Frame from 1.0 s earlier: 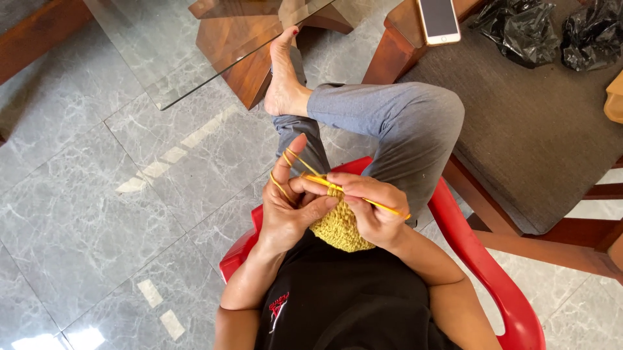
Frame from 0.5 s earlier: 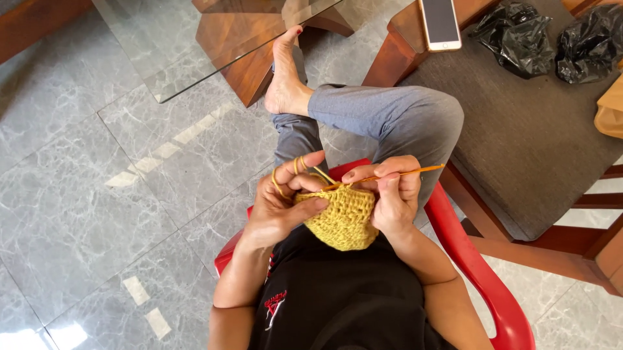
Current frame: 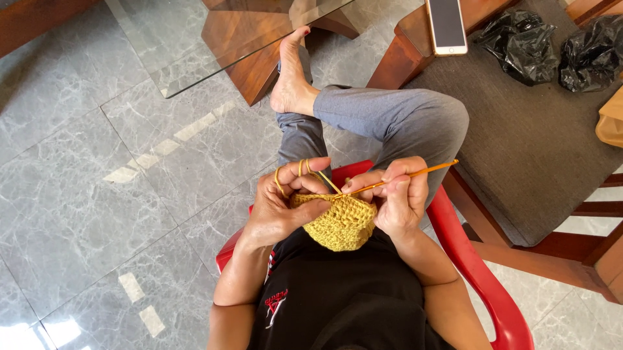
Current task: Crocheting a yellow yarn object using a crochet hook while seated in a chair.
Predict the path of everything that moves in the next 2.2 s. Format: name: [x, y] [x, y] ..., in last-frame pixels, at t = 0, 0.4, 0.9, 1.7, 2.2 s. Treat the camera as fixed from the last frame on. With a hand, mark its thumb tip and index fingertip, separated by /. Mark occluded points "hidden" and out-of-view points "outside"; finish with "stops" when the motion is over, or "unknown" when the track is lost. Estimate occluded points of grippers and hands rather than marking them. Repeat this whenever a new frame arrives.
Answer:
orange-gold crochet hook: [399, 178] [396, 187] [357, 220] [388, 213] [359, 195]
left hand: [331, 208]/[326, 161] [335, 205]/[328, 160] [338, 202]/[315, 152] [327, 197]/[315, 180] [341, 195]/[297, 133]
right hand: [411, 178]/[394, 177] [405, 186]/[390, 186] [339, 208]/[339, 209] [396, 215]/[387, 207] [341, 195]/[345, 187]

